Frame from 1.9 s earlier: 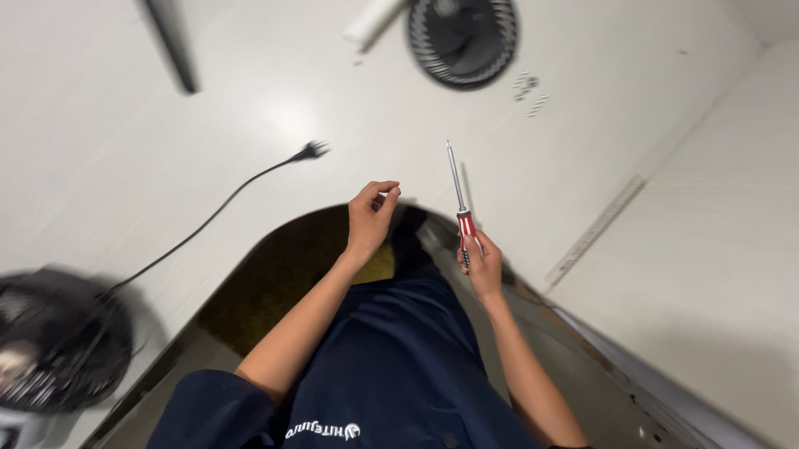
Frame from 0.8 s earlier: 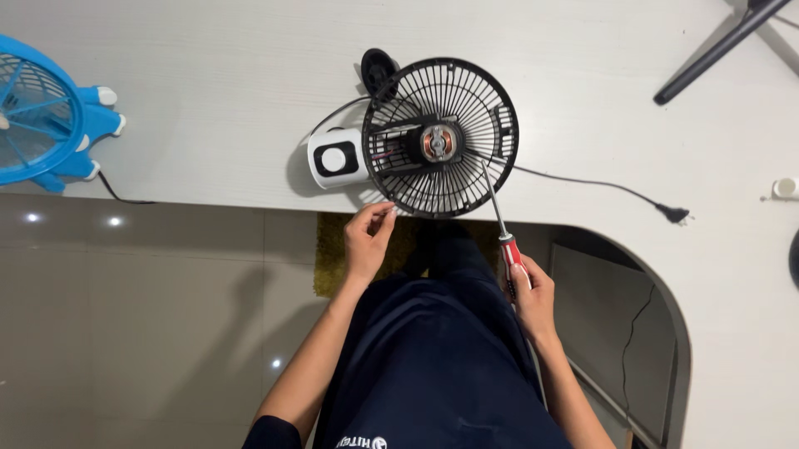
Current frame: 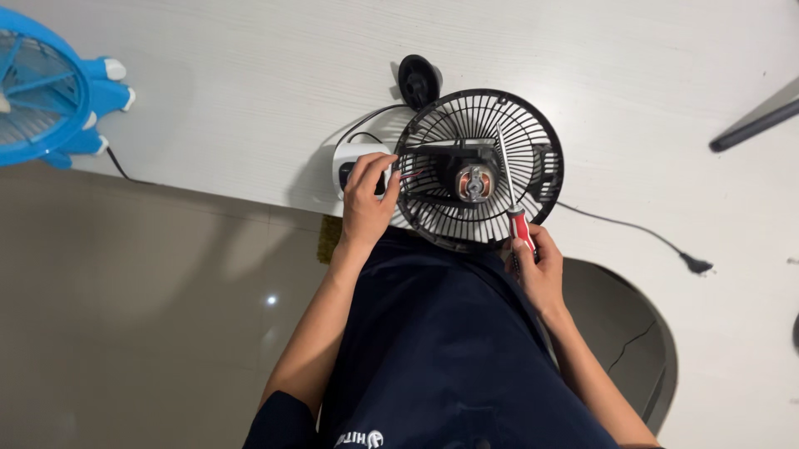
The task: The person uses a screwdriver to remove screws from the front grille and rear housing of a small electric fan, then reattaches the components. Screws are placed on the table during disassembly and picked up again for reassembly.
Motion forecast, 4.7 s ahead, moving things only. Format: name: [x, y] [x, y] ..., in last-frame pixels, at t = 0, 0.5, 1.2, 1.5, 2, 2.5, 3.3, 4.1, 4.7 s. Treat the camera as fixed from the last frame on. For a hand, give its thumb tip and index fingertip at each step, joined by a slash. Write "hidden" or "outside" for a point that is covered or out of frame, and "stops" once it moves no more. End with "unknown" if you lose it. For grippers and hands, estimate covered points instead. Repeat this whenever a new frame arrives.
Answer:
screwdriver with stars-and-stripes handle: [517, 215] [468, 269] [439, 302] [489, 285] [555, 263] [629, 211] [713, 171] outside [790, 139]
black and white electric fan with cord: [452, 171] [452, 171] [452, 171] [450, 171] [478, 170] [540, 150] [617, 117] [667, 155] [650, 147]
left hand: [395, 174]/[393, 157] [379, 202]/[383, 187] [365, 211]/[356, 142] [360, 206]/[359, 150] [413, 217]/[411, 155] [494, 200]/[466, 129] [611, 156]/[562, 134] [678, 173]/[621, 160] [593, 227]/[657, 130]
right hand: [516, 238]/[512, 233] [456, 291]/[459, 285] [418, 316]/[428, 309] [464, 293]/[477, 292] [522, 254]/[538, 264] [585, 196]/[604, 213] [664, 186]/[675, 182] [722, 196]/[787, 180] [715, 193]/[773, 162]

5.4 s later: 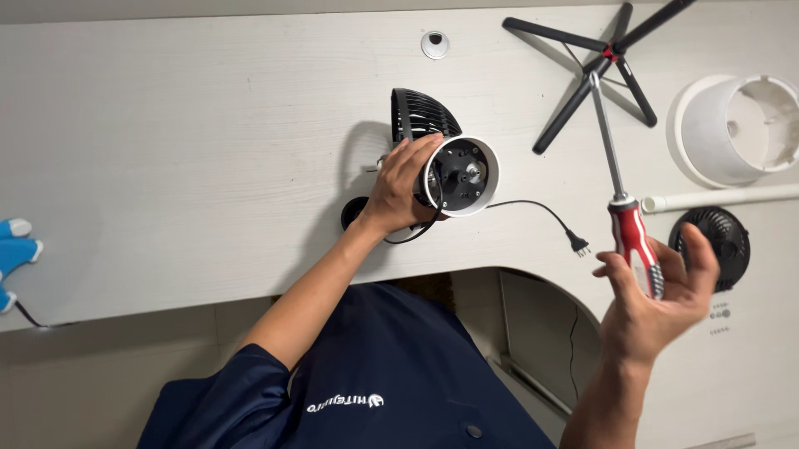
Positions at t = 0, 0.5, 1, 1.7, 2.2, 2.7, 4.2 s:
screwdriver with stars-and-stripes handle: [624, 208] [592, 240] [530, 204] [543, 197] [531, 186] [524, 186] [518, 159]
black and white electric fan with cord: [443, 157] [426, 158] [429, 162] [435, 160] [433, 160] [430, 156] [441, 161]
left hand: [459, 213]/[438, 140] [441, 216]/[414, 144] [439, 219]/[422, 151] [448, 216]/[430, 149] [444, 216]/[426, 148] [440, 210]/[419, 144] [451, 223]/[437, 149]
right hand: [610, 253]/[679, 229] [620, 281]/[696, 285] [556, 243]/[634, 252] [570, 231]/[650, 236] [554, 220]/[632, 227] [548, 219]/[624, 222] [512, 180]/[616, 168]

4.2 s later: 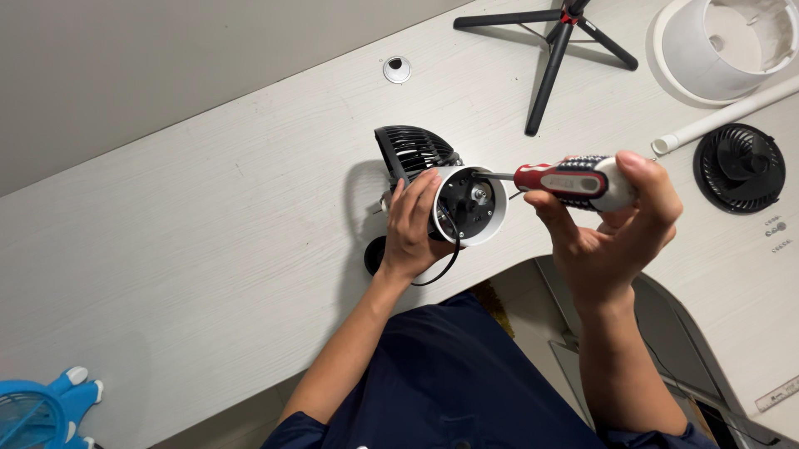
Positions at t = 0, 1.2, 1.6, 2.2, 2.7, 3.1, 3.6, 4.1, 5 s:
screwdriver with stars-and-stripes handle: [527, 178] [525, 170] [524, 169] [527, 169] [532, 174] [527, 178] [523, 179] [529, 176] [552, 195]
left hand: [475, 241]/[437, 178] [469, 232]/[422, 170] [470, 233]/[422, 172] [469, 238]/[435, 185] [467, 233]/[434, 186] [468, 234]/[430, 176] [467, 231]/[427, 171] [468, 235]/[429, 173] [469, 237]/[444, 184]
right hand: [528, 200]/[631, 159] [582, 193]/[641, 152] [580, 189]/[651, 144] [611, 204]/[657, 155] [585, 212]/[649, 172] [572, 204]/[638, 176] [557, 203]/[626, 170] [579, 201]/[645, 166] [597, 217]/[679, 192]

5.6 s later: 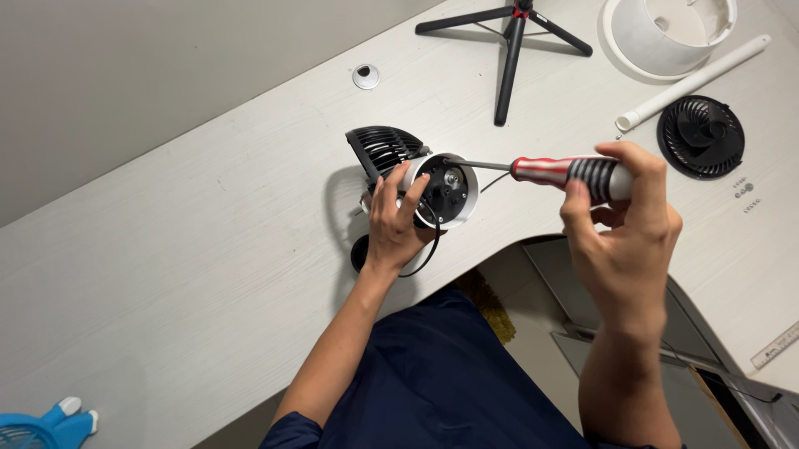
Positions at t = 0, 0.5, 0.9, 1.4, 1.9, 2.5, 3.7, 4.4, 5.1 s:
screwdriver with stars-and-stripes handle: [522, 168] [532, 183] [532, 188] [519, 183] [513, 176] [503, 143] [560, 166] [625, 184] [673, 191]
black and white electric fan with cord: [417, 177] [421, 177] [422, 176] [414, 172] [407, 170] [418, 173] [427, 173] [438, 178] [452, 177]
small silver screw: hidden hidden hidden hidden hidden hidden hidden [520, 150] [583, 155]
left hand: [450, 225]/[425, 174] [452, 222]/[432, 175] [450, 219]/[432, 175] [445, 216]/[418, 170] [444, 212]/[409, 166] [451, 216]/[426, 170] [467, 210]/[445, 162] [473, 221]/[465, 161] [504, 207]/[526, 170]
right hand: [568, 183]/[603, 144] [585, 210]/[610, 143] [573, 204]/[602, 147] [568, 213]/[602, 149] [565, 192]/[614, 129] [525, 146]/[589, 83] [617, 164]/[656, 148] [701, 202]/[738, 195] [738, 206]/[754, 205]

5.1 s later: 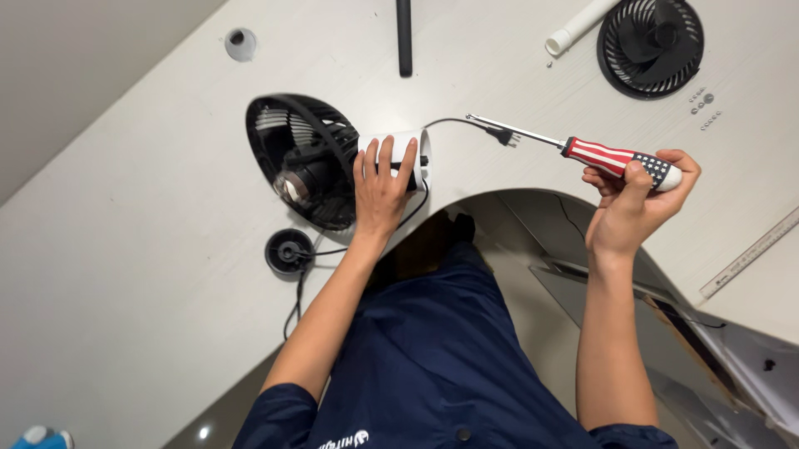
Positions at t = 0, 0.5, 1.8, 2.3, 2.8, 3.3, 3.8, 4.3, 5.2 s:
screwdriver with stars-and-stripes handle: [572, 147] [603, 140] [602, 146] [620, 192] [635, 217] [561, 289] [522, 336] [546, 333] [577, 246]
black and white electric fan with cord: [335, 162] [344, 152] [351, 163] stops
small silver screw: [469, 116] [510, 111] [521, 124] [547, 165] [562, 183] [513, 249] [499, 282] [542, 272] [533, 194]
left hand: [405, 183]/[412, 142] [408, 162]/[431, 128] [498, 159]/[487, 137] [501, 210]/[500, 195] [521, 197]/[522, 183] [524, 230]/[527, 234] [502, 279]/[506, 279] [547, 269]/[549, 268] [500, 218]/[496, 203]
right hand: [638, 161]/[660, 155] [659, 148]/[674, 142] [656, 150]/[657, 144] [673, 202]/[677, 197] [685, 230]/[689, 225] [604, 307]/[605, 303] [551, 365]/[548, 364] [543, 352]/[549, 341] [582, 264]/[582, 253]

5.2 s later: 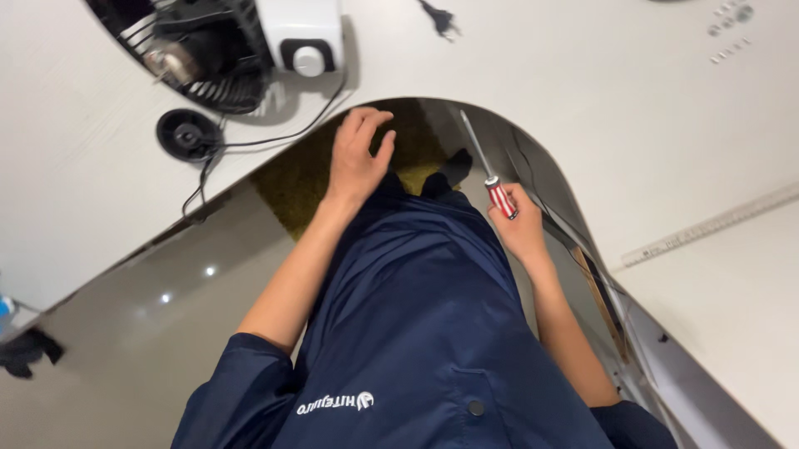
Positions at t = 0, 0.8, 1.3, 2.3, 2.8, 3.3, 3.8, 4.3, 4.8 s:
screwdriver with stars-and-stripes handle: [493, 185] [398, 129] [324, 66] [324, 42] [328, 33] [318, 20] outside outside outside
black and white electric fan with cord: [231, 37] [189, 26] [136, 21] [159, 34] [161, 30] [164, 32] [146, 32] [106, 37] [84, 40]
small silver screw: [462, 112] [346, 42] [216, 22] hidden hidden hidden hidden hidden hidden
left hand: [391, 136]/[388, 116] [261, 57]/[285, 34] [209, 78]/[162, 45] [227, 85]/[196, 62] [232, 82]/[203, 57] [225, 68]/[215, 57] [210, 77]/[190, 59] [181, 50]/[128, 41] [157, 47]/[97, 45]
right hand: [491, 207]/[497, 194] [400, 153]/[407, 139] [349, 93]/[343, 58] [354, 59]/[345, 36] [356, 47]/[354, 27] [338, 14]/[353, 9] outside outside outside

